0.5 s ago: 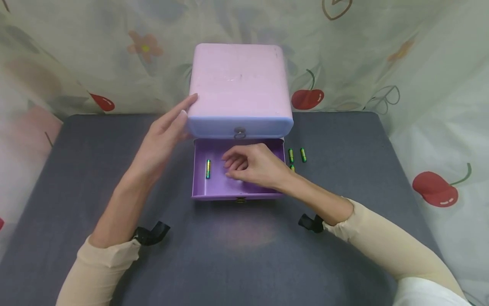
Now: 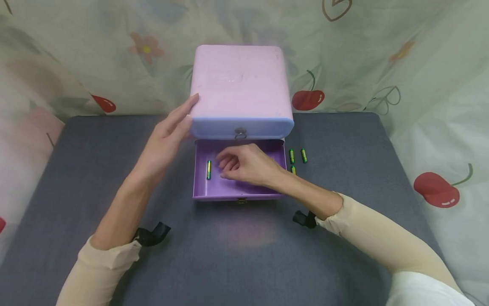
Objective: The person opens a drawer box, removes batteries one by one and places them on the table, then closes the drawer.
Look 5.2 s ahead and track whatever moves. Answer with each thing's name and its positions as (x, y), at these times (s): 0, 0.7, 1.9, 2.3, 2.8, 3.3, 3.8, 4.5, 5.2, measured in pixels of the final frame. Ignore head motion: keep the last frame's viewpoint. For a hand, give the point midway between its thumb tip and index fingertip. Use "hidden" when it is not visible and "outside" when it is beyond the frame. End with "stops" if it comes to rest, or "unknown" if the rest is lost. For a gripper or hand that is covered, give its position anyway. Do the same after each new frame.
green and yellow battery: (209, 170) (209, 170) (209, 171) (210, 170) (212, 170) (216, 169) (227, 168) (251, 165) (272, 160)
right hand: (221, 169) (216, 167) (211, 171) (212, 169) (213, 171) (218, 170) (228, 171) (251, 167) (271, 163)

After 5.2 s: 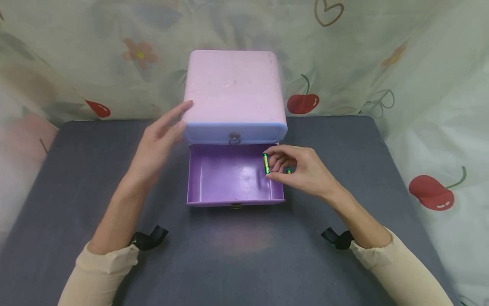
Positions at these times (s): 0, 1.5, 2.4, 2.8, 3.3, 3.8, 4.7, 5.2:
green and yellow battery: (267, 164) (296, 167) (304, 175) stops
right hand: (266, 167) (296, 168) (302, 175) (302, 176) (301, 176) (300, 176) (303, 178) (300, 184)

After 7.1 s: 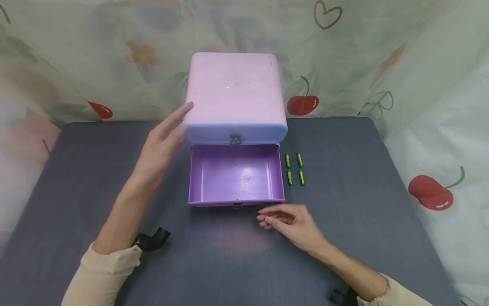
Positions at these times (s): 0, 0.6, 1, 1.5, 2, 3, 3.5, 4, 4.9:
purple plastic drawer: (236, 176) (236, 176) (236, 176) (236, 176) (237, 176) (236, 175) (235, 171) (235, 167) (235, 161)
right hand: (263, 215) (250, 214) (243, 214) (233, 215) (226, 211) (230, 210) (231, 204) (232, 196) (226, 183)

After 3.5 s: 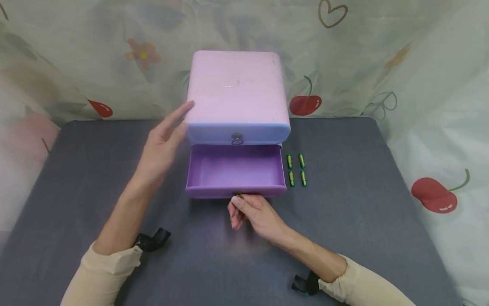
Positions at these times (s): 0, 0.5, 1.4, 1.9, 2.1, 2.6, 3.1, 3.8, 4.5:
purple plastic drawer: (236, 172) (236, 167) (236, 161) (237, 158) (237, 156) (236, 155) stops
right hand: (233, 205) (233, 197) (228, 184) (228, 177) (229, 175) (228, 169) (228, 166) (227, 165) unknown

